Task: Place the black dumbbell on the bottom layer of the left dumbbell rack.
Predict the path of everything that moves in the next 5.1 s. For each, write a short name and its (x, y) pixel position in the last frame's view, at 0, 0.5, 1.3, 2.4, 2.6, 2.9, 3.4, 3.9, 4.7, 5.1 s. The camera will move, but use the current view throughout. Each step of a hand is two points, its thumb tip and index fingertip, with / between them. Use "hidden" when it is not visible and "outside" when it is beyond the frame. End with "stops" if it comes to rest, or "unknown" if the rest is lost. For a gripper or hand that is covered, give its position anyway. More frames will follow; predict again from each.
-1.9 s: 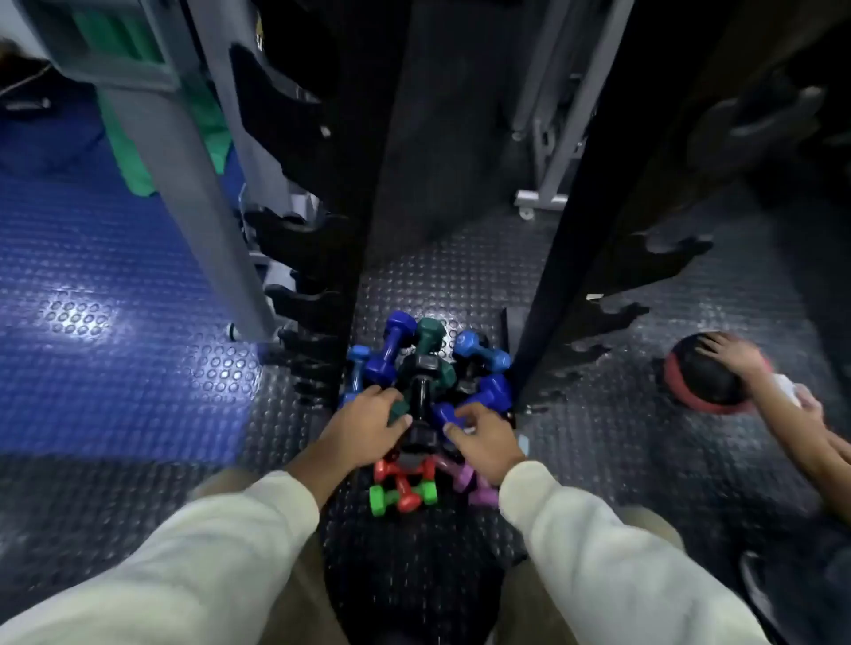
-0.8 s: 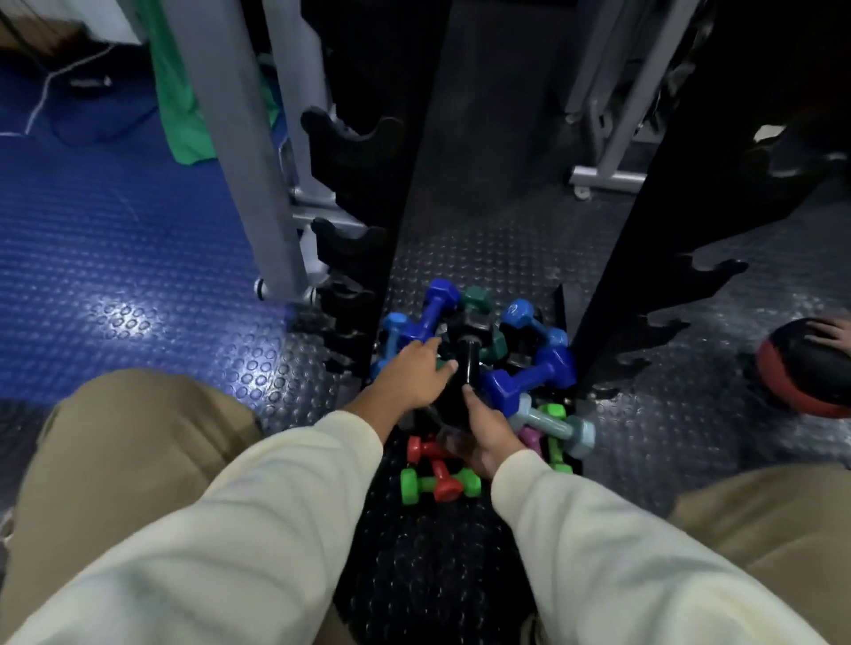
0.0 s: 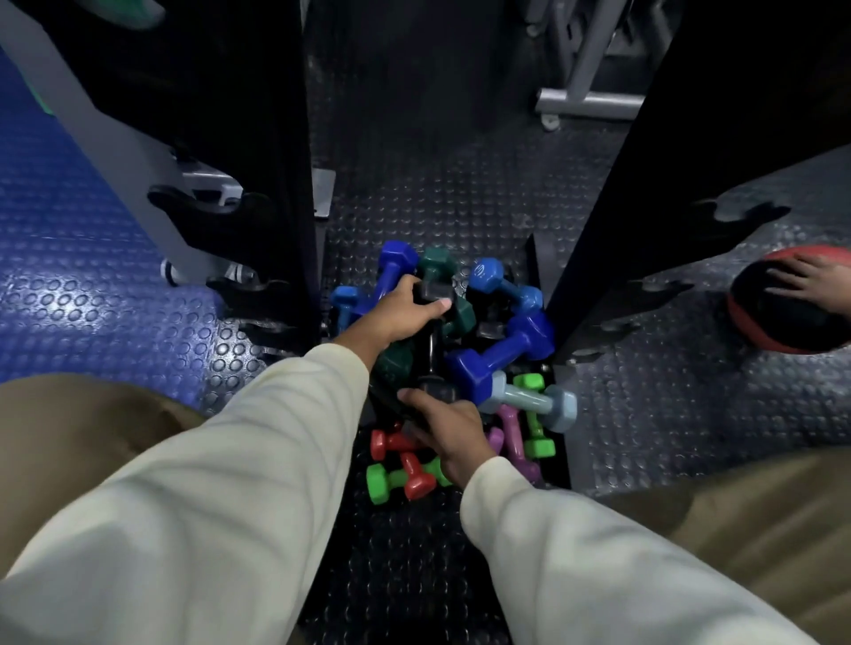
black hex dumbbell: (432, 344) (435, 373) (308, 392) (236, 382) (240, 371) (243, 350) (263, 333) (256, 331) (257, 328) (268, 326)
left hand: (450, 301)/(428, 289) (445, 322)/(413, 300) (261, 380)/(228, 394) (198, 356)/(157, 372) (206, 345)/(173, 354) (225, 323)/(186, 319) (252, 298)/(223, 275) (233, 294)/(208, 262) (245, 286)/(229, 261) (237, 285)/(241, 266)
right hand: (401, 395)/(409, 409) (422, 444)/(425, 425) (360, 444)/(377, 371) (276, 433)/(292, 382) (260, 431)/(289, 383) (260, 410)/(288, 376) (261, 391)/(289, 375) (270, 397)/(282, 358) (277, 387)/(267, 353) (288, 386)/(288, 358)

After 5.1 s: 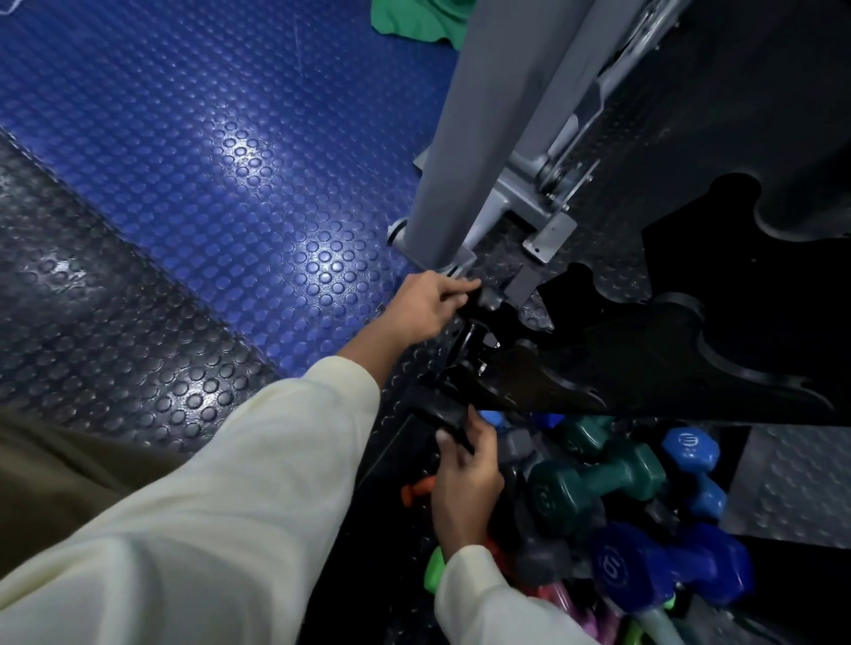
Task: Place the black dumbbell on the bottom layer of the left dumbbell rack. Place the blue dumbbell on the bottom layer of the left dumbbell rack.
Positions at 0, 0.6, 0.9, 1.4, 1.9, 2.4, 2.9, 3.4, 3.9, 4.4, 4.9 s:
black hex dumbbell: (461, 356) (465, 365) (457, 368) (458, 383) (452, 383) (447, 393) stops
large dark blue dumbbell: (672, 565) (672, 565) (672, 565) (672, 565) (672, 565) (672, 565) (672, 565) (672, 565) (679, 567) (656, 552) (666, 557)
left hand: (461, 298)/(474, 281) (466, 311)/(473, 315) (416, 336)/(419, 318) (423, 423)/(420, 373) (421, 419)/(422, 372) (435, 458)/(422, 380) (532, 530)/(531, 480) (637, 598)/(632, 534) (682, 620)/(655, 536) (700, 623)/(623, 533) (678, 630)/(621, 539)
right hand: (445, 433)/(465, 408) (436, 428)/(440, 400) (444, 431)/(447, 401) (451, 437)/(466, 410) (450, 431)/(462, 405) (468, 456)/(481, 419) (561, 516)/(571, 475) (668, 585)/(678, 551) (698, 597)/(718, 584) (704, 540)/(749, 550) (733, 570)/(748, 548)

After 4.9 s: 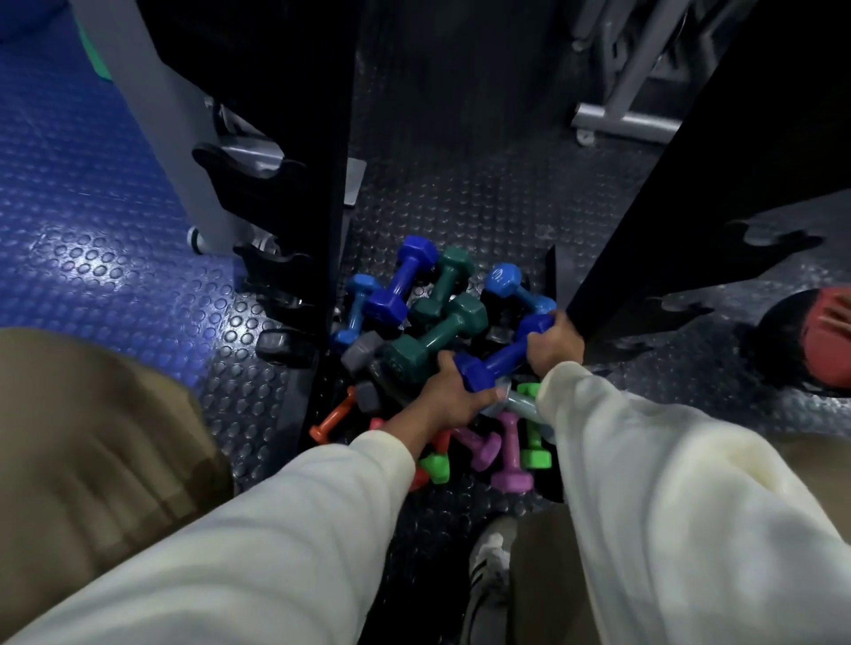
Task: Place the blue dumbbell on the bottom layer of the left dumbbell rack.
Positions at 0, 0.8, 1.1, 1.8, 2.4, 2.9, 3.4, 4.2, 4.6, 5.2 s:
large dark blue dumbbell: (505, 359) (414, 350) (335, 366) (262, 341) (258, 315) (268, 281) (275, 280) (264, 264) stops
left hand: (504, 392)/(460, 362) (406, 379)/(356, 346) (298, 402)/(270, 357) (201, 349)/(165, 317) (205, 296)/(185, 261) (244, 229)/(233, 211) (233, 202)/(240, 196) (255, 217)/(245, 179) (218, 212)/(217, 193) (241, 227)/(234, 198)
right hand: (538, 338)/(547, 320) (447, 335)/(465, 315) (365, 359)/(393, 340) (290, 367)/(315, 339) (275, 354)/(306, 335) (262, 337)/(278, 334) (262, 356)/(304, 327) (219, 312)/(267, 320) (245, 334)/(248, 281) (286, 352)/(224, 300)

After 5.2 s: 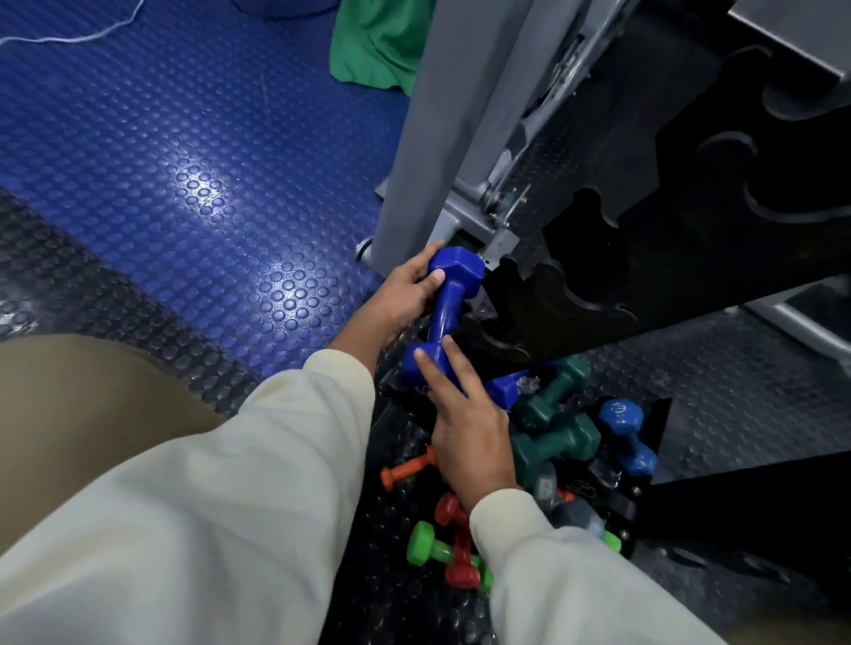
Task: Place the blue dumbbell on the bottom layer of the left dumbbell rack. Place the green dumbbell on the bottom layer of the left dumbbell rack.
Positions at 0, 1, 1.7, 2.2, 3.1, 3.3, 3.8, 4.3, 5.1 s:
large dark blue dumbbell: (445, 317) (461, 335) (459, 334) (458, 334) (462, 336) (462, 338) (460, 337) (462, 336) (452, 346)
left hand: (440, 277)/(442, 248) (476, 296)/(487, 268) (446, 295)/(459, 288) (429, 362)/(404, 358) (465, 407)/(435, 364) (427, 373)/(427, 367) (427, 372)/(426, 351) (430, 369)/(426, 350) (499, 534)/(501, 478)
right hand: (438, 413)/(419, 348) (433, 397)/(430, 361) (458, 388)/(466, 386) (526, 305)/(524, 301) (512, 332)/(502, 331) (506, 372)/(495, 377) (447, 404)/(454, 372) (446, 405)/(454, 370) (543, 514)/(549, 475)

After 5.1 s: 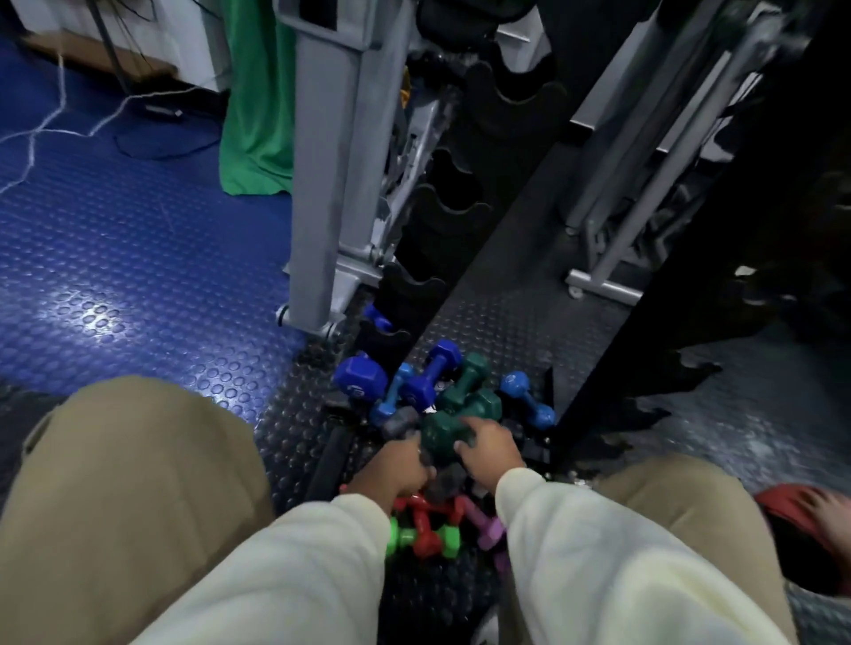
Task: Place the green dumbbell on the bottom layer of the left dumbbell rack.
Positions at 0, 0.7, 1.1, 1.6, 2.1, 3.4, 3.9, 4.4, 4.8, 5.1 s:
large dark green dumbbell: (461, 422) (466, 411) (467, 414) (468, 414) (449, 408) (363, 320) (373, 305) (376, 306) (379, 302) (377, 289)
left hand: (432, 473)/(427, 438) (464, 424)/(435, 397) (469, 433)/(436, 413) (458, 442)/(425, 409) (439, 433)/(407, 403) (320, 305)/(343, 272) (364, 260)/(363, 240) (359, 276)/(357, 254) (368, 264)/(373, 239) (377, 252)/(379, 226)
right hand: (457, 446)/(456, 421) (494, 419)/(484, 403) (478, 402)/(487, 398) (482, 402)/(496, 395) (468, 398)/(473, 382) (383, 367)/(406, 339) (394, 331)/(372, 340) (370, 330)/(405, 327) (360, 350)/(399, 334) (364, 320)/(396, 318)

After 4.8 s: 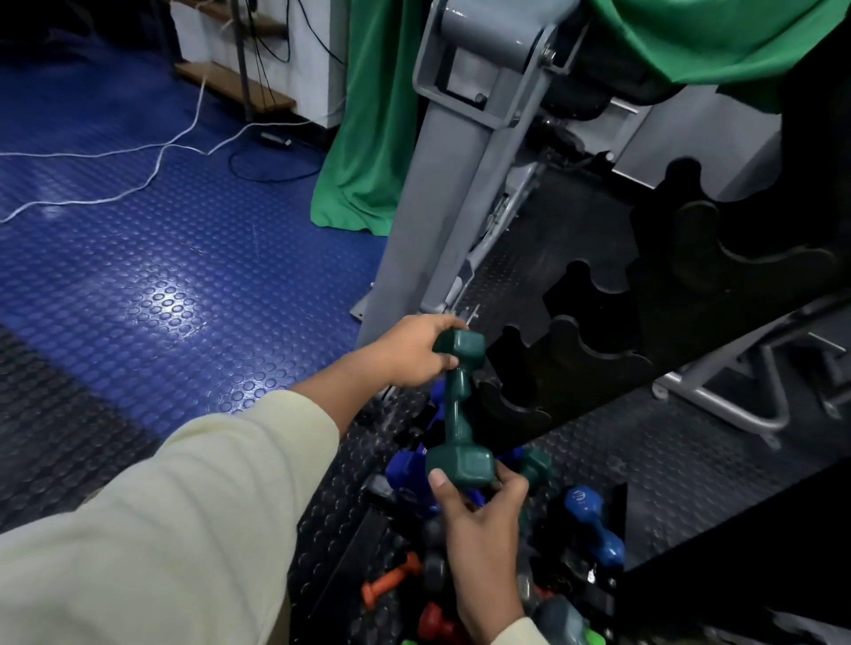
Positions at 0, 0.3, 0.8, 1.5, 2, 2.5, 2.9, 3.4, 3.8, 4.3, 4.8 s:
large dark green dumbbell: (460, 408) (460, 391) (457, 391) (462, 394) (466, 410) (467, 413) (470, 426) stops
left hand: (453, 358)/(464, 328) (467, 345)/(473, 313) (460, 338)/(468, 317) (474, 337)/(482, 314) (476, 355)/(486, 346) (456, 381)/(475, 350) (448, 462)/(438, 401) (473, 454)/(448, 420) (459, 432)/(448, 432) (440, 479)/(436, 421) (433, 471)/(449, 408)
right hand: (431, 474)/(479, 459) (444, 440)/(478, 437) (445, 465)/(463, 435) (458, 473)/(471, 438) (462, 478)/(464, 442) (465, 470)/(461, 431) (547, 454)/(534, 484) (552, 391)/(525, 385) (539, 395)/(536, 399) (534, 454)/(538, 443) (462, 490)/(471, 437)

